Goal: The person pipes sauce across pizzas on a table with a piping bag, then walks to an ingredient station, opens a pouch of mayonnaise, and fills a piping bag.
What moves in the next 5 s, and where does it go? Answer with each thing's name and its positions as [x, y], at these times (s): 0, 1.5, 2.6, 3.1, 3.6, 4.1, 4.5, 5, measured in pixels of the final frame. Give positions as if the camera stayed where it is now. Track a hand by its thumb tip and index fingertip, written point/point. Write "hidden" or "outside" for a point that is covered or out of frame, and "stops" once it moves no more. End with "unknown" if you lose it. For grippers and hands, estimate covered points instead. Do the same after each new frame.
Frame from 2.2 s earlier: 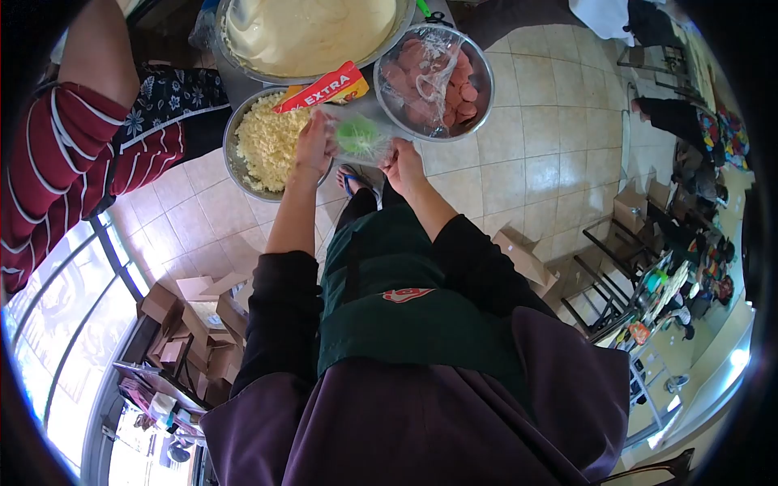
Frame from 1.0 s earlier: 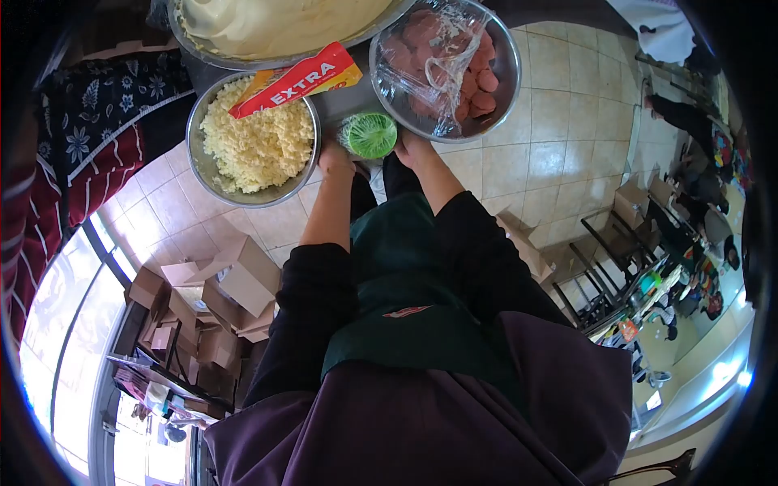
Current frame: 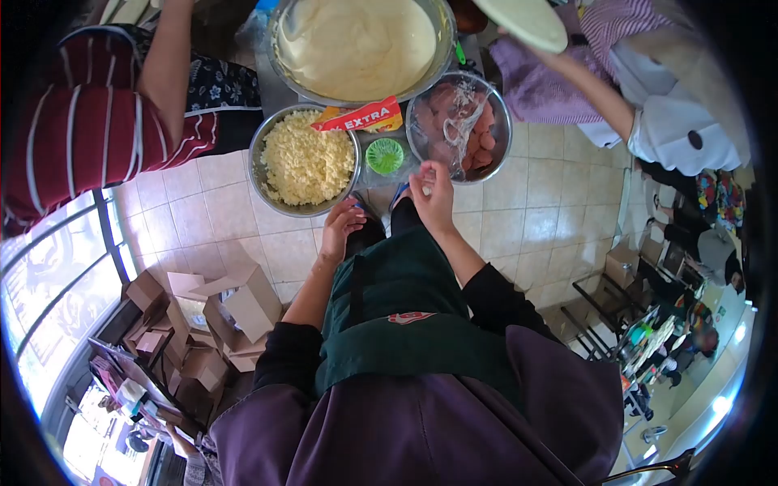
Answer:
yellow and red mayonnaise pouch: [361, 118] [350, 132] [427, 219] [454, 172] [483, 206] [452, 172] [492, 170] [524, 182]
left hand: [350, 211]/[356, 202] [290, 216]/[285, 215] [402, 246]/[410, 199] [441, 231]/[455, 198] [476, 257]/[488, 235] [454, 237]/[471, 206] [453, 216]/[500, 194] [511, 230]/[517, 194]
right hand: [413, 174]/[426, 163] [387, 121]/[380, 113] [511, 269]/[536, 271] [478, 322]/[510, 246] [449, 337]/[483, 272] [449, 302]/[492, 247] [496, 300]/[505, 267] [508, 259]/[516, 238]

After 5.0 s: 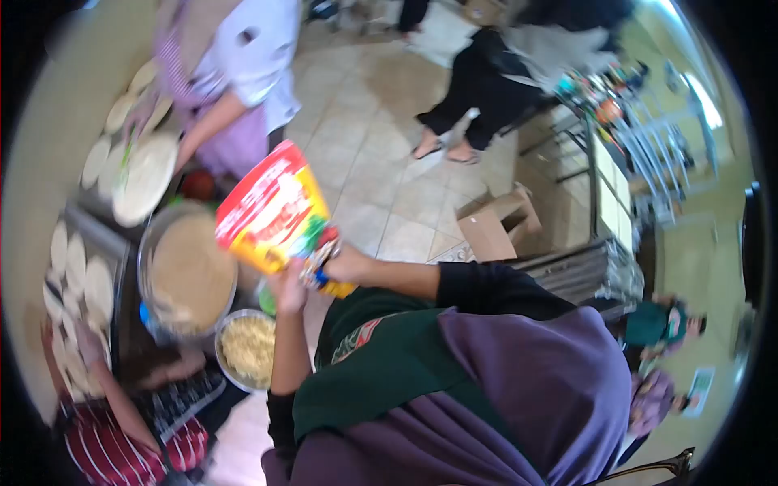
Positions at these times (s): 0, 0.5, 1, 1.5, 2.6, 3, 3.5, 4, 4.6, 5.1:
yellow and red mayonnaise pouch: [282, 221] [267, 250] [286, 279] [284, 299] [278, 298] [282, 292] stops
left hand: [296, 255]/[278, 238] [300, 276]/[274, 253] [299, 295]/[288, 277] [286, 294]/[279, 281] [293, 289]/[292, 286] [300, 284]/[304, 288] [300, 281]/[309, 287] [298, 280]/[304, 282] stops
right hand: [311, 268]/[298, 256] [300, 278]/[297, 273] [287, 251]/[279, 248] [262, 269]/[261, 275] [250, 291]/[252, 279] [253, 285]/[256, 274] [252, 283]/[253, 276] stops

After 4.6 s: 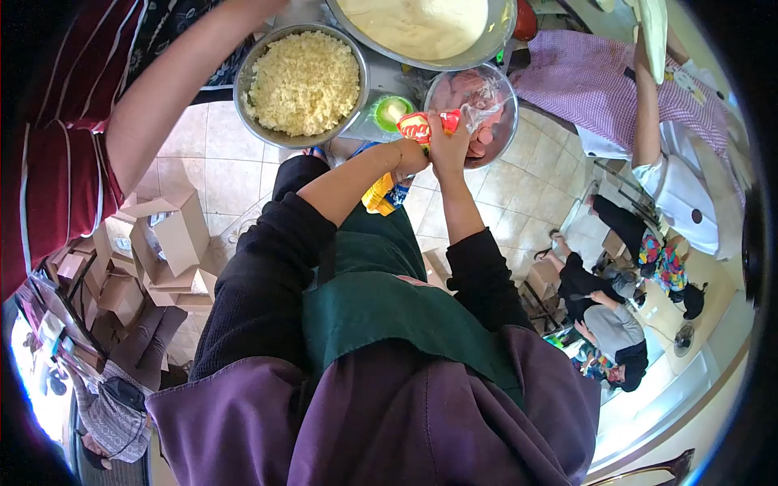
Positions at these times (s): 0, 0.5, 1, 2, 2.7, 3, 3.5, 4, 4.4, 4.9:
yellow and red mayonnaise pouch: [417, 140] [417, 140] [416, 139] [418, 151] [431, 183] [458, 192] [477, 200] [428, 71] [332, 76] [304, 150]
left hand: [428, 166]/[419, 165] [430, 165]/[420, 166] [431, 168]/[423, 166] [432, 190]/[404, 164] [424, 221]/[421, 165] [427, 200]/[430, 179] [450, 188]/[429, 184] [351, 120]/[353, 137] [251, 134]/[267, 135] [267, 173]/[259, 178]
right hand: [435, 113]/[435, 116] [434, 115]/[436, 119] [432, 121]/[437, 123] [445, 141]/[445, 138] [506, 177]/[491, 160] [534, 202]/[519, 176] [567, 204]/[563, 181] [384, 246]/[439, 179] [381, 194]/[398, 168] [395, 166]/[419, 150]

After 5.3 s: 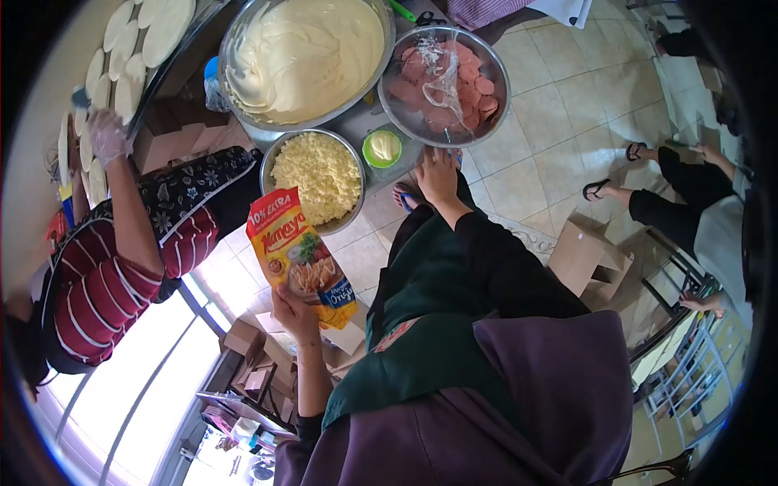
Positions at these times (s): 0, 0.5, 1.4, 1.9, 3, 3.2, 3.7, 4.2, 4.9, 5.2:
clear plastic piping bag: [383, 147] [383, 147] [438, 190] [451, 205] [516, 267] [580, 306] [677, 324] [711, 304] [746, 226] hidden
green plastic cup: [383, 148] [383, 148] [438, 197] [453, 214] [514, 260] [561, 281] [669, 330] [701, 312] [743, 227] hidden
yellow and red mayonnaise pouch: [299, 258] [311, 252] [369, 189] [378, 146] [376, 147] [376, 147] [376, 147] hidden hidden hidden
left hand: [281, 284]/[292, 286] [291, 274]/[303, 278] [349, 195]/[353, 202] [368, 151]/[367, 148] [477, 239]/[485, 232] [587, 306]/[599, 289] [662, 382]/[676, 381] [714, 345]/[715, 344] unknown
right hand: [422, 164]/[431, 146] [398, 165]/[406, 143] [435, 201]/[438, 185] [446, 220]/[453, 198] [496, 268]/[509, 241] [541, 283]/[559, 258] [654, 331]/[668, 321] [693, 306]/[699, 311] [736, 225]/[740, 222] unknown

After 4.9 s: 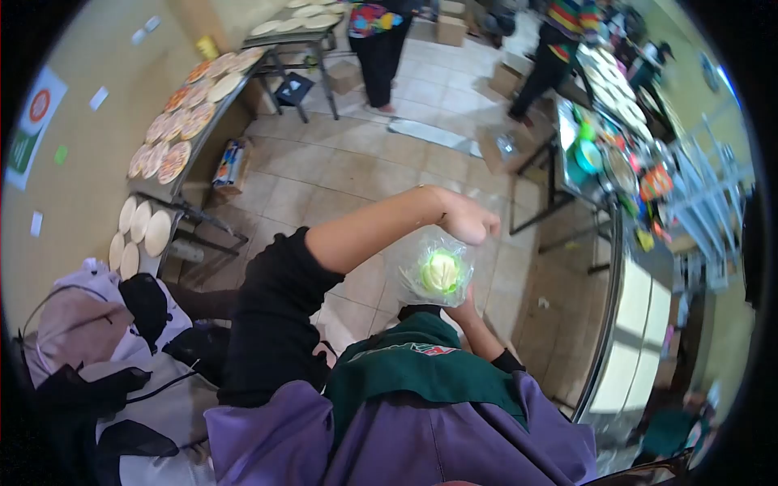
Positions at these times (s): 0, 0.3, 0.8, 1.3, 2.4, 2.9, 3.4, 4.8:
clear plastic piping bag: [436, 269] [388, 175] [291, 99] [276, 38] [247, 36] [249, 32] [249, 32] hidden
green plastic cup: [441, 272] [400, 179] [303, 99] [275, 49] [249, 40] [249, 42] [249, 42] hidden
left hand: [476, 238]/[488, 232] [401, 141]/[412, 145] [289, 60]/[293, 60] [215, 33]/[219, 28] [244, 109]/[245, 111] [253, 127]/[252, 132] [279, 202]/[279, 206] [264, 379]/[265, 379]
right hand: [431, 287]/[440, 267] [397, 198]/[395, 184] [306, 116]/[303, 103] [272, 63]/[276, 55] [251, 46]/[252, 44] [271, 47]/[268, 41] [253, 126]/[246, 132] [187, 376]/[180, 384]

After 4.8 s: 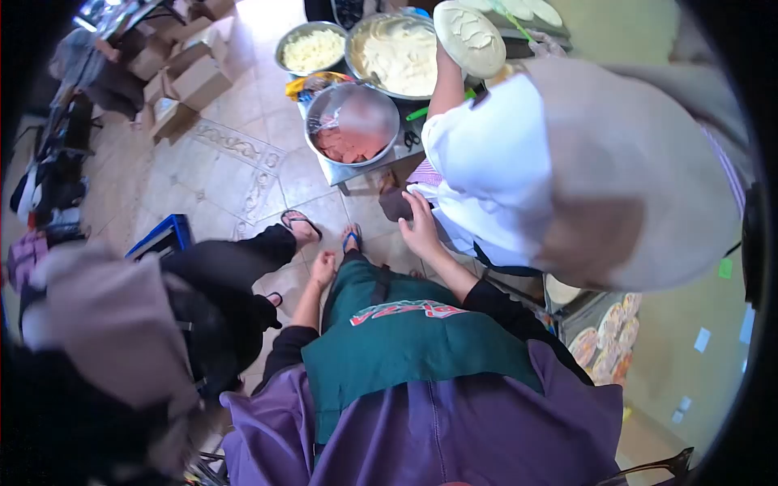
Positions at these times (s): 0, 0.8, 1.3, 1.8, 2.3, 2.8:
green plastic spoon: [422, 112] [422, 112] [422, 112] [437, 104] [448, 108] [460, 108]
left hand: [332, 257]/[334, 254] [305, 238]/[306, 239] [377, 175]/[381, 174] [412, 124]/[415, 118] [426, 131]/[429, 122] [435, 131]/[425, 125]
right hand: [402, 220]/[406, 193] [414, 135]/[423, 137] [421, 112]/[422, 116] [425, 112]/[422, 108] [431, 120]/[431, 118] [439, 132]/[438, 135]

